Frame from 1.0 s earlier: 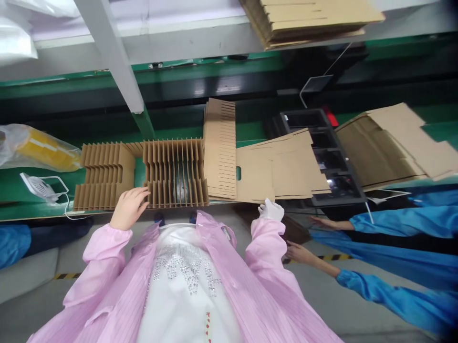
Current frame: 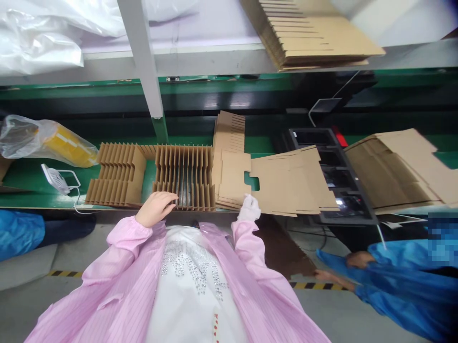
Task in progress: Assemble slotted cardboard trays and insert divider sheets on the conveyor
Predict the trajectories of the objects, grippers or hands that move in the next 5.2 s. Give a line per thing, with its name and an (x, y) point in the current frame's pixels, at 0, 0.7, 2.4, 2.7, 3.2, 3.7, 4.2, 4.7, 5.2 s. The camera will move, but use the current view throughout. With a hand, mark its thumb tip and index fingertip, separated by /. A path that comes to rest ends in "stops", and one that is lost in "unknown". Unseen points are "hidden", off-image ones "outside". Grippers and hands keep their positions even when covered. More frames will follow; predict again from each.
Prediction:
notched cardboard divider sheet: (233, 179) (231, 180) (246, 159) (172, 171) (157, 167) (154, 168) stops
left hand: (173, 204)/(178, 200) (171, 211)/(175, 206) (144, 209)/(146, 207) (146, 208)/(150, 207) (146, 205)/(147, 207) unknown
right hand: (248, 199)/(244, 198) (238, 195)/(241, 196) (243, 194)/(257, 180) (163, 203)/(174, 195) (142, 190)/(156, 186) (138, 191)/(148, 188) (138, 194)/(149, 190) (139, 192)/(150, 189) (139, 188)/(151, 185)

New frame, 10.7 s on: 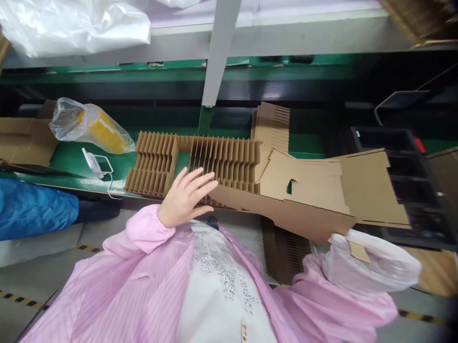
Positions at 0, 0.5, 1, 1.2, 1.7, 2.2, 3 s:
notched cardboard divider sheet: hidden (267, 225) (204, 169) (230, 166) (196, 161) (184, 157) (180, 160)
left hand: (213, 209)/(219, 179) (190, 204)/(196, 201) (163, 188)/(171, 185) (161, 189)/(168, 181) (178, 199)/(179, 198) stops

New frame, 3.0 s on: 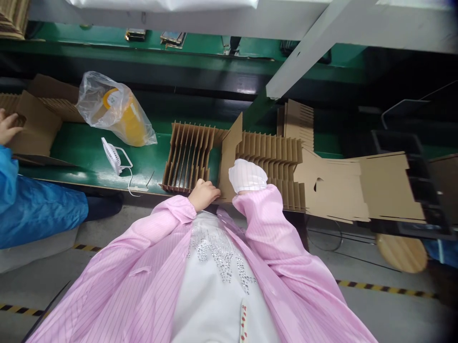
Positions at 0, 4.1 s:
notched cardboard divider sheet: (338, 188) (275, 151)
left hand: (220, 195)/(217, 198) (210, 197)/(210, 193)
right hand: (238, 169)/(235, 172) (293, 205)/(293, 202)

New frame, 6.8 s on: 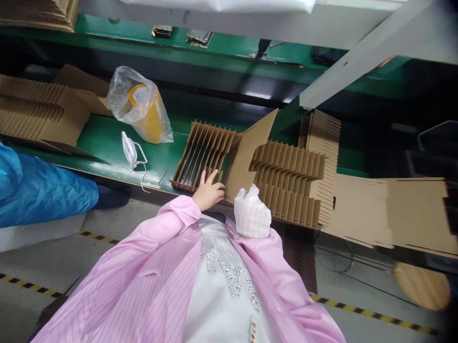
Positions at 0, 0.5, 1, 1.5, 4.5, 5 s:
notched cardboard divider sheet: (245, 157) (239, 159) (237, 160) (235, 162) hidden hidden
notched cardboard divider sheet: (360, 210) (360, 210) (360, 210) (360, 210) hidden (305, 169)
left hand: (223, 198)/(221, 199) (222, 198)/(221, 200) (223, 197)/(221, 199) (222, 197)/(221, 198) (277, 180)/(269, 148) (275, 188)/(267, 180)
right hand: (246, 190)/(253, 188) (241, 184)/(245, 186) (239, 194)/(239, 191) (229, 197)/(226, 192) unknown

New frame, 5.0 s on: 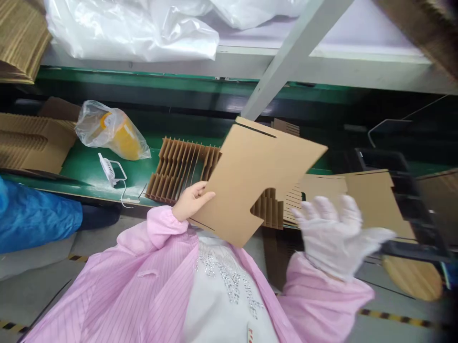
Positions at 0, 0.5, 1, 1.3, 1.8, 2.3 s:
notched cardboard divider sheet: (247, 176) (222, 172) (202, 171) (192, 170) (188, 168) (192, 170)
left hand: (218, 195)/(219, 189) (190, 193)/(193, 187) (188, 207)/(190, 207) stops
right hand: (372, 224)/(336, 192) (230, 206)/(228, 203) unknown

